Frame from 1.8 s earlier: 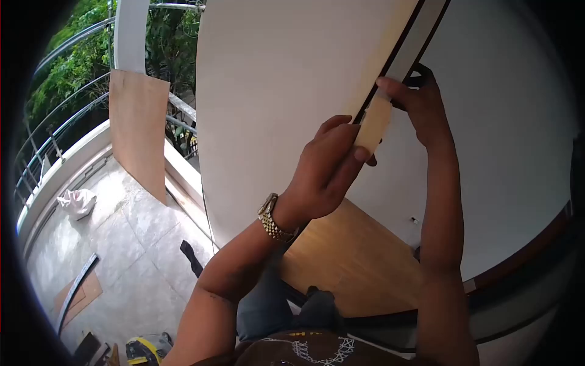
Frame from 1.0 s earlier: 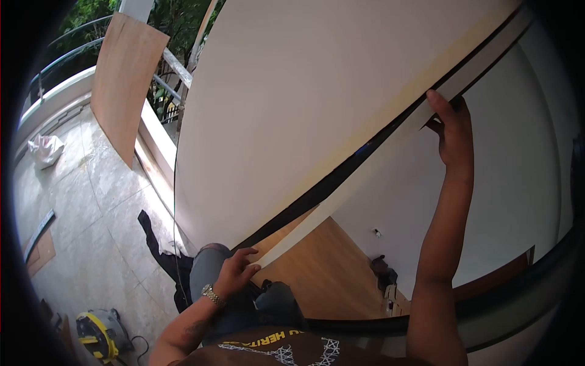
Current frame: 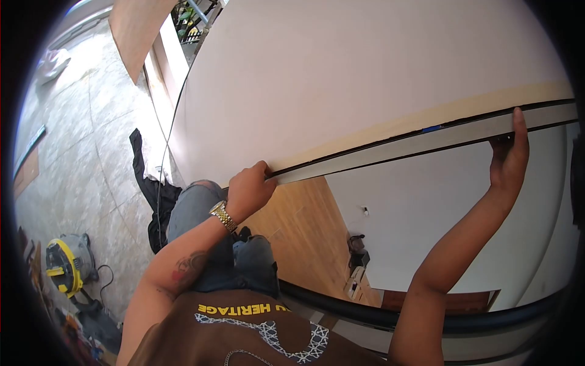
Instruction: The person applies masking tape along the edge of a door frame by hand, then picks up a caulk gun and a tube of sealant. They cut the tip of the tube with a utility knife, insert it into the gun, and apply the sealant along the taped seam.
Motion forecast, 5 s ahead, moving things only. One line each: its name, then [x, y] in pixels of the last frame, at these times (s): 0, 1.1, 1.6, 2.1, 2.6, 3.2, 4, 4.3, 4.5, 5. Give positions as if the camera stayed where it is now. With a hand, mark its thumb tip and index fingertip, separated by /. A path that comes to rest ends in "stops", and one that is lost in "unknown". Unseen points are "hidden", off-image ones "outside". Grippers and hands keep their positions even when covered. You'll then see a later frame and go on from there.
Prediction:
roll of beige masking tape: [263, 178] [270, 175] [269, 175] [265, 174] [257, 193] stops
stacked green paint buckets: hidden hidden hidden hidden hidden [216, 306] [200, 283] [205, 287] [208, 292] [204, 281]
left hand: [275, 181]/[267, 176] [275, 178]/[268, 176] [273, 176]/[267, 174] [275, 177]/[265, 176] [225, 243]/[195, 233] [162, 295]/[147, 290] [180, 290]/[172, 288] [198, 319]/[190, 305] [166, 297]/[160, 285] [65, 247]/[62, 246]
right hand: [515, 108]/[510, 102] [406, 135]/[433, 127] [325, 157]/[366, 147] [312, 158]/[366, 146] [304, 161]/[359, 144] [315, 154]/[355, 140] [246, 276]/[247, 274] [231, 312]/[226, 307] [214, 315]/[213, 308] [202, 309]/[192, 300]

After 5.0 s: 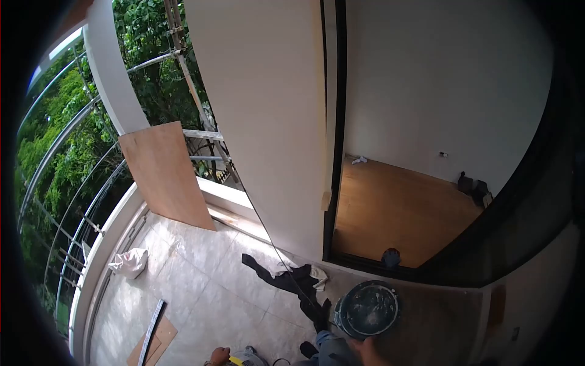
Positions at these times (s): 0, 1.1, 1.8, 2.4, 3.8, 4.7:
roll of beige masking tape: [326, 200] [326, 200] [320, 201] [324, 198] [325, 189] [325, 188]
stacked green paint buckets: [366, 310] [386, 301] [379, 294] stops
left hand: [228, 349]/[225, 352] [260, 303]/[256, 299] [332, 207]/[317, 196] [330, 195]/[324, 200] [328, 186]/[323, 190] [327, 185]/[322, 190]
right hand: [374, 331]/[363, 331] [417, 268]/[421, 264] [353, 58]/[322, 47] [365, 65]/[320, 56] [362, 68]/[318, 61] [358, 115]/[327, 99]

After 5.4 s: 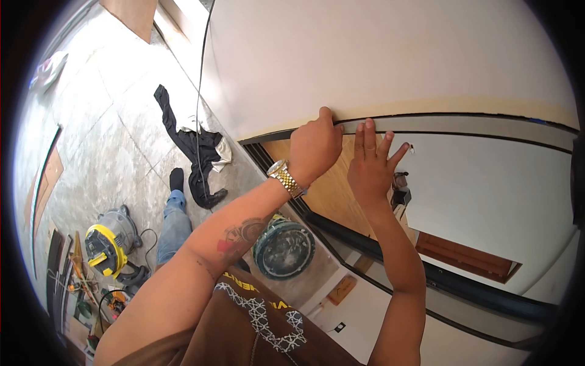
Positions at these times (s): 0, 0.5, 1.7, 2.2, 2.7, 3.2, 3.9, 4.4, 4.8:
roll of beige masking tape: [335, 127] [332, 128] [334, 127] [335, 129] [311, 149] [265, 154] [239, 190] [233, 155] [246, 140]
left hand: [339, 128]/[327, 124] [337, 131]/[327, 126] [338, 129]/[326, 126] [338, 129]/[327, 127] [311, 163]/[312, 145] [267, 160]/[263, 155] [235, 196]/[237, 190] [238, 158]/[237, 144] [248, 143]/[249, 135]
right hand: [363, 152]/[359, 126] [416, 142]/[474, 136] [377, 121]/[430, 127] [348, 124]/[408, 123] [346, 124]/[408, 125] [350, 121]/[415, 129] [353, 123]/[429, 147] stops

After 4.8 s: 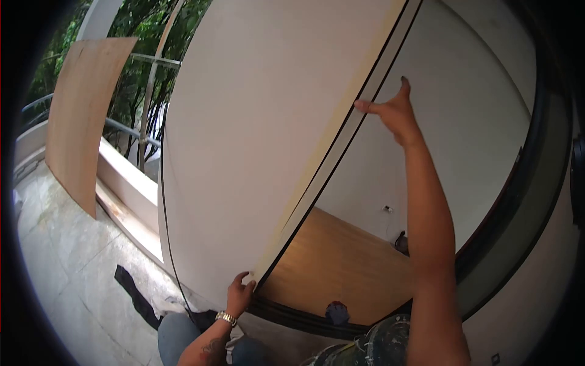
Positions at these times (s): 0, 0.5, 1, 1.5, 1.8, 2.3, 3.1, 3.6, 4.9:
roll of beige masking tape: [249, 282] [257, 277] stops
left hand: [253, 283]/[248, 275] [262, 276]/[255, 275] stops
right hand: [355, 105]/[402, 83] [354, 102]/[384, 65] [361, 101]/[379, 67] [361, 98]/[381, 68] [358, 102]/[379, 70] [347, 128]/[359, 101] [341, 134]/[358, 102] [301, 190]/[317, 157] [270, 257]/[309, 236]

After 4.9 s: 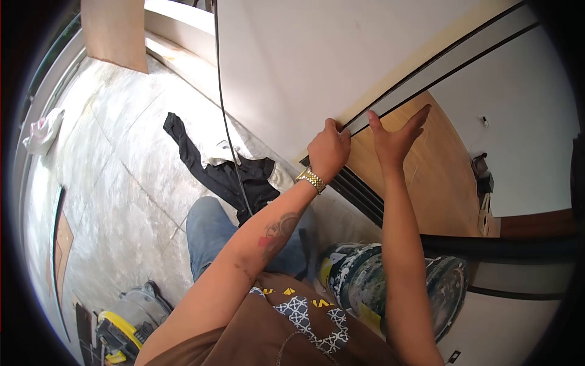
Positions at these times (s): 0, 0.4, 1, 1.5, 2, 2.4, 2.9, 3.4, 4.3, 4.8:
roll of beige masking tape: [342, 132] [340, 136] [299, 179] [281, 193] [282, 186] [295, 168] stops
left hand: [347, 132]/[337, 131] [345, 136]/[337, 131] [306, 182]/[301, 163] [284, 193]/[284, 176] [283, 183]/[280, 170] [297, 166]/[295, 167] stops
right hand: [366, 114]/[426, 107] [357, 118]/[411, 109] [362, 123]/[421, 115] [357, 114]/[400, 94] [358, 113]/[398, 93] [355, 113]/[395, 96] [357, 115]/[396, 97] [356, 114]/[393, 97] [349, 117]/[389, 102] [336, 131]/[371, 115]

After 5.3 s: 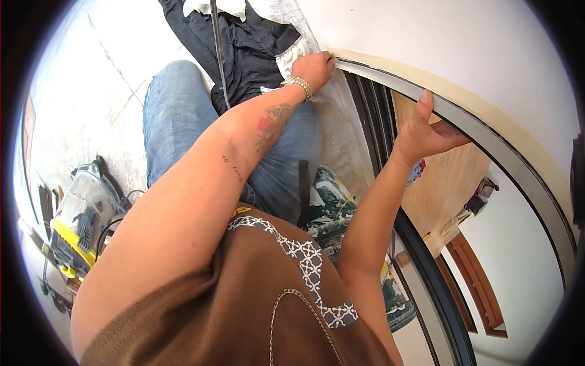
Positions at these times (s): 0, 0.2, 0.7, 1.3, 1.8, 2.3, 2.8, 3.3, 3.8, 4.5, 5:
right hand: [426, 90]/[480, 112] [424, 89]/[477, 112] [417, 86]/[468, 105] [359, 68]/[398, 69] [352, 66]/[384, 64] [354, 65]/[386, 65] [354, 63]/[379, 65] [337, 63]/[382, 59] [334, 63]/[383, 58] [338, 61]/[377, 58] unknown

